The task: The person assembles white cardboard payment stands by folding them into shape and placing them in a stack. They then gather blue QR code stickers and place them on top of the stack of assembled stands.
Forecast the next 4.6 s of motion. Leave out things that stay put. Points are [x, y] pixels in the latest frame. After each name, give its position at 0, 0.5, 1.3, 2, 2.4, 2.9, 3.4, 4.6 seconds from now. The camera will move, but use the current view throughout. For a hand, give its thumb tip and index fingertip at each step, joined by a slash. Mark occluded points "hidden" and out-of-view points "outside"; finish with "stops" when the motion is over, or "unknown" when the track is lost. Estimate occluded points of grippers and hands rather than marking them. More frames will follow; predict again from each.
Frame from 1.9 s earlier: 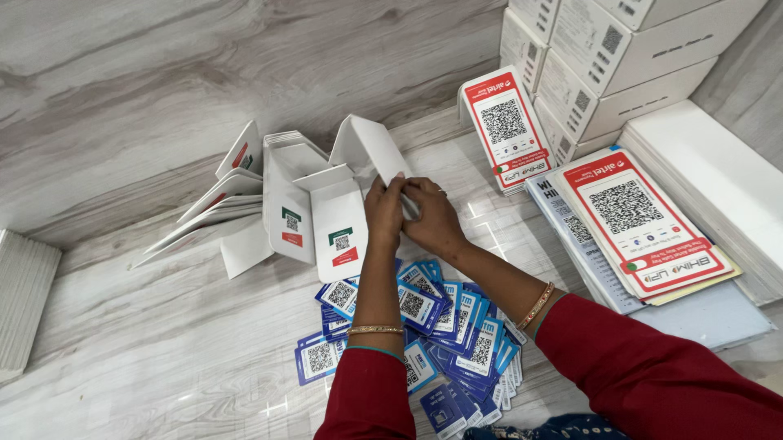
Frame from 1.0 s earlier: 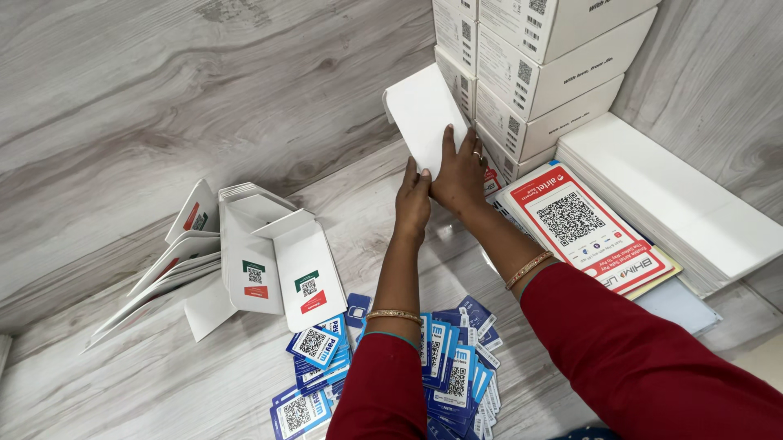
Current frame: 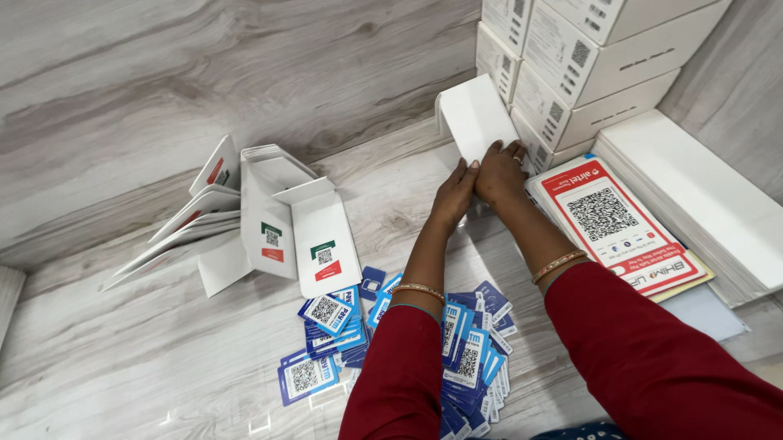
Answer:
white folded payment stand: [323, 240] [319, 227] [333, 210] [428, 139] [470, 91] [471, 112] [470, 128] [487, 123]
white folded payment stand: [268, 222] [268, 222] [268, 222] [268, 222] [268, 222] [268, 222] [268, 222] [357, 198]
left hand: [478, 161]/[461, 161] [360, 245]/[308, 232] [363, 224]/[324, 219] [429, 184]/[424, 168] [476, 189]/[457, 150] [487, 209]/[471, 165] [438, 218]/[424, 184] [369, 255]/[365, 232]
right hand: [474, 168]/[502, 139] [403, 223]/[402, 182] [397, 240]/[399, 216] [412, 154]/[434, 118] [441, 120]/[484, 63] [447, 144]/[482, 95] [448, 152]/[480, 114] [369, 218]/[373, 202]

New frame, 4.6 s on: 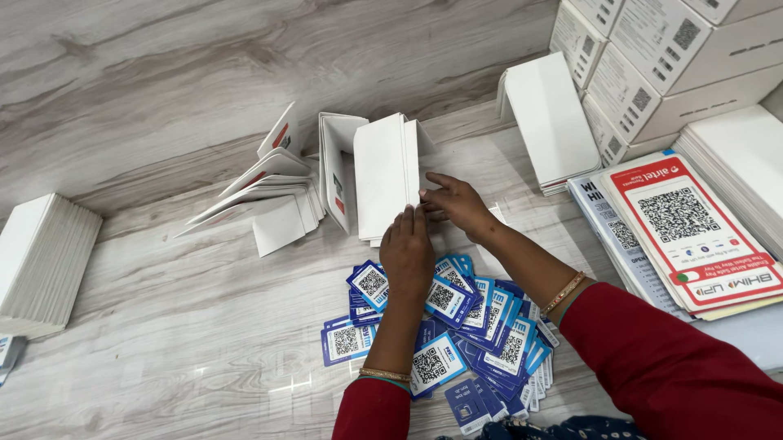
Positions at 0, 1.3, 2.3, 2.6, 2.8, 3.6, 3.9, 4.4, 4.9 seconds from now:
small bunch of white folded payment stands: [384, 175] [397, 145] [510, 59] [516, 59] [512, 60] [549, 84] [556, 83] [559, 99] hidden
white folded payment stand: [411, 171] [475, 177] [465, 177] [465, 177] [465, 177] [465, 177] [465, 177] [470, 178] [522, 64]
left hand: [420, 230]/[419, 207] [429, 199]/[360, 180] [523, 151]/[452, 125] [509, 126]/[482, 114] [515, 118]/[485, 107] [548, 154]/[519, 117] [550, 160]/[535, 119] [464, 190]/[425, 164] [522, 111]/[475, 63]
right hand: [424, 192]/[427, 177] [485, 175]/[515, 130] [540, 90]/[545, 92] [557, 82]/[574, 54] [557, 115]/[584, 61] [545, 127]/[545, 91] [553, 130]/[539, 100] [491, 189]/[504, 166] [536, 101]/[558, 46]

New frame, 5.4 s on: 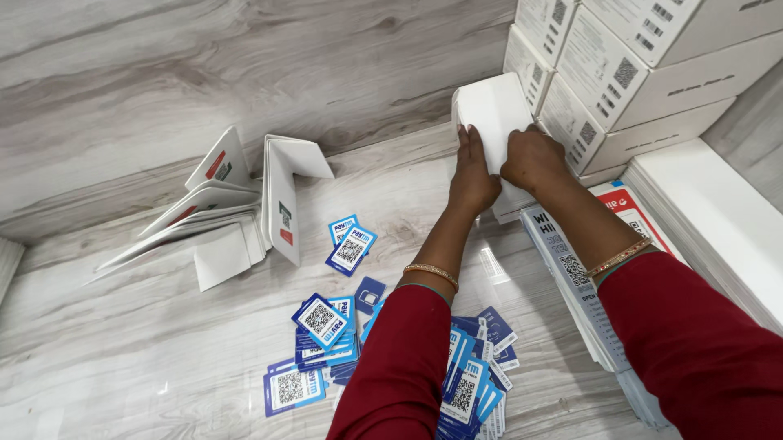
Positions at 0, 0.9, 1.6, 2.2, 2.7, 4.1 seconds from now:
white folded payment stand: [283, 203] [289, 192] [438, 129] [489, 115] [491, 126] [490, 147]
left hand: [496, 179]/[468, 127] [297, 221]/[290, 220] [457, 202]/[416, 167] [502, 192]/[456, 153] [504, 197]/[465, 157] [286, 232]/[266, 220]
right hand: [508, 172]/[518, 150] [464, 190]/[472, 161] [473, 140]/[470, 117] [517, 116]/[515, 94] [523, 133]/[527, 99] [372, 228]/[362, 200]

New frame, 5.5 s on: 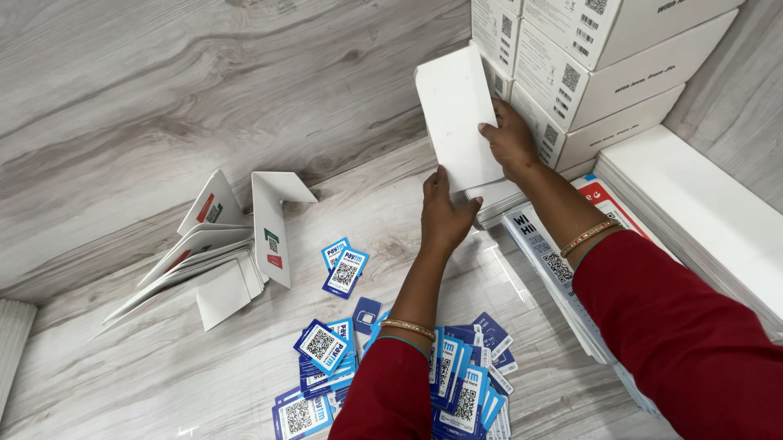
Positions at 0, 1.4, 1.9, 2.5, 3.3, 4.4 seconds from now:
white folded payment stand: [460, 120] [472, 140] [472, 140] [472, 140] hidden hidden
white folded payment stand: [270, 232] [270, 232] [266, 196] [364, 146] [460, 131] [477, 146]
bunch of nested white payment stands: [192, 262] [192, 262] [192, 262] [192, 262] [192, 262] [225, 285]
left hand: [481, 200]/[436, 166] [311, 241]/[286, 224] [273, 249]/[263, 242] [409, 218]/[391, 194] [488, 208]/[445, 175] [199, 274]/[190, 261]
right hand: [482, 128]/[484, 102] [447, 185]/[457, 144] [450, 198]/[464, 147] [400, 167]/[394, 137] [493, 157]/[495, 116] [455, 227]/[440, 170]

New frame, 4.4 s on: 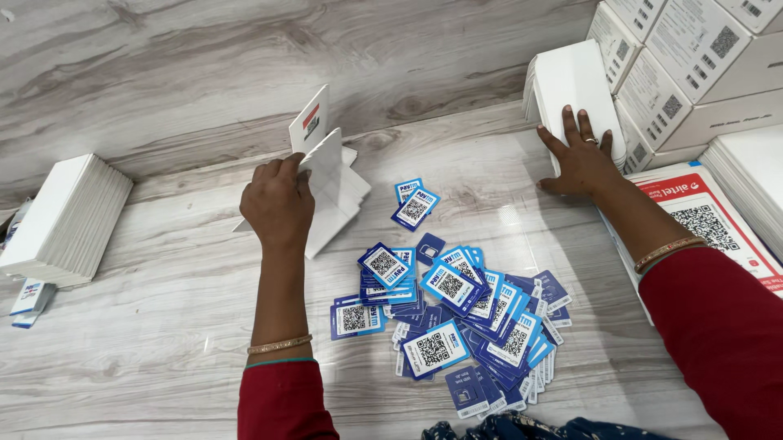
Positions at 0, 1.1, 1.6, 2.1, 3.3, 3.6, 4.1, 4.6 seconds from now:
white folded payment stand: [311, 120] [315, 126] [279, 140] [254, 132] [530, 129] [532, 129] [497, 148] [514, 178]
white folded payment stand: hidden hidden hidden [312, 116] [423, 164] [459, 141] hidden hidden
bunch of nested white payment stands: [321, 189] [440, 188] [420, 166] [446, 186] stops
left hand: [305, 171]/[300, 157] [334, 143]/[285, 116] [256, 143]/[255, 140] [213, 140]/[189, 133] [401, 225]/[388, 234] [449, 218]/[458, 212] [478, 222]/[479, 200] [464, 188]/[490, 161]
right hand: [539, 190]/[540, 128] [489, 221]/[487, 140] [453, 201]/[463, 125] [478, 170]/[498, 150] [543, 160]/[546, 121] [532, 159]/[536, 122] [541, 166]/[652, 69] [534, 266]/[533, 136]

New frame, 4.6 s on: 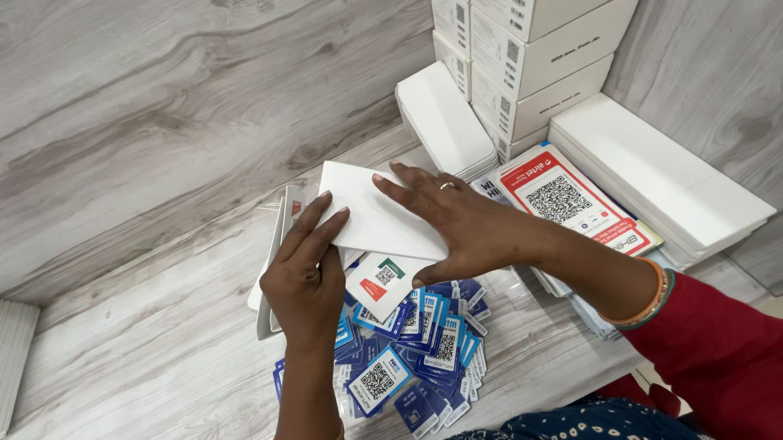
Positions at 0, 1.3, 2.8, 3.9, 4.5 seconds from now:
white folded payment stand: [382, 213] [423, 97] [451, 110] [451, 110] hidden
white folded payment stand: [387, 279] [387, 279] [392, 244] [422, 155] [420, 90]
left hand: [330, 238]/[341, 211] [464, 199]/[432, 158] [363, 233]/[353, 221] [427, 204]/[424, 200] [471, 193]/[422, 155]
right hand: [418, 285]/[376, 178] [403, 127]/[438, 60] [414, 162]/[431, 127] [394, 186]/[442, 92] [401, 122]/[430, 46]

